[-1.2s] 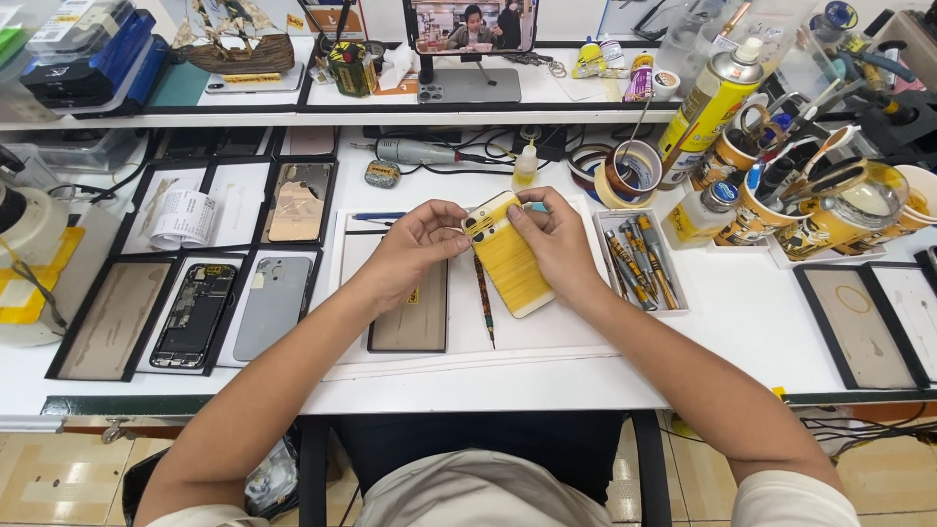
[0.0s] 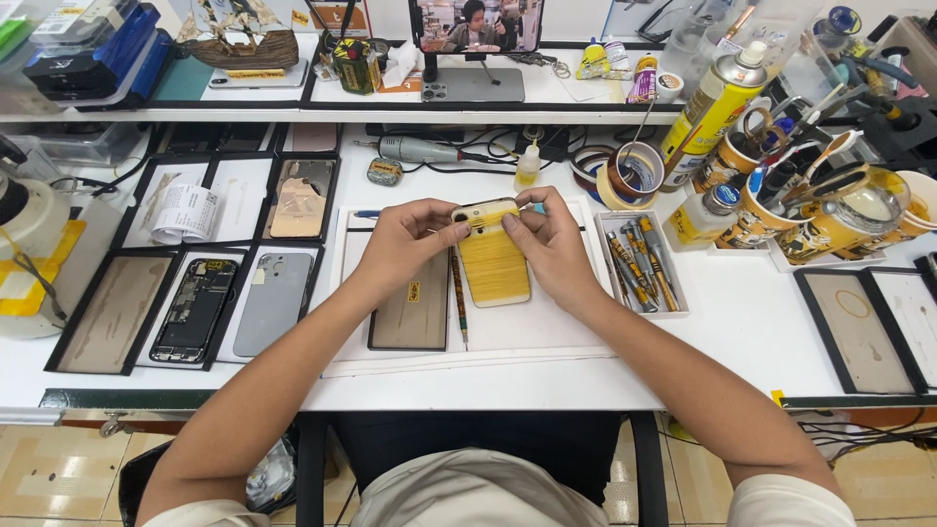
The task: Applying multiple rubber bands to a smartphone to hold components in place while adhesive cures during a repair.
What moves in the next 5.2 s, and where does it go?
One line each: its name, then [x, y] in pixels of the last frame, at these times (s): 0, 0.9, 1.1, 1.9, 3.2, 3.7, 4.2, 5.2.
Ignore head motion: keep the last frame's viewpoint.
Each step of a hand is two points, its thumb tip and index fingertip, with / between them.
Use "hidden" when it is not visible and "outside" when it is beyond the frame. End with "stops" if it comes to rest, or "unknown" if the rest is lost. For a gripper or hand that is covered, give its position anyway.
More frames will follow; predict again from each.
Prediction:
smartphone wrapped in yellow rubber bands: [492, 253] [487, 258] [486, 258] [470, 212] [399, 284] [405, 296] [402, 297] [418, 283]
thin precision screwdriver: [458, 297] [458, 297] [458, 297] [458, 297] [458, 297] [458, 297] [479, 294] [498, 297]
left hand: [472, 227]/[470, 213] [484, 249]/[478, 232] [486, 257]/[478, 238] [472, 223]/[468, 208] [413, 254]/[403, 230] [404, 270]/[396, 248] [380, 262]/[365, 249] [446, 304]/[400, 245]
right hand: [507, 216]/[510, 204] [504, 226]/[499, 221] [501, 226]/[498, 219] [488, 233]/[497, 200] [480, 263]/[475, 253] [473, 294]/[470, 290] [476, 295]/[476, 290] [489, 292]/[494, 287]

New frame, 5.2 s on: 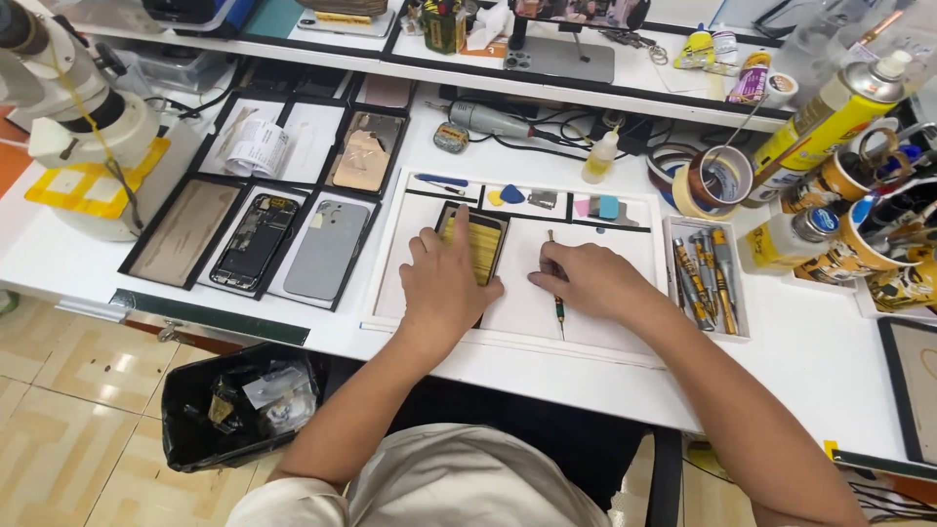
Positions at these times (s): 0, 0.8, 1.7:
smartphone wrapped in yellow rubber bands: [470, 256] [340, 156] [510, 242]
shallow black phone tray: [467, 261] [339, 165] [511, 244]
left hand: [494, 283]/[459, 215] [374, 181]/[312, 114] [419, 181]/[395, 163]
right hand: [541, 279]/[546, 275] [543, 281]/[548, 278] [546, 227]/[536, 215]

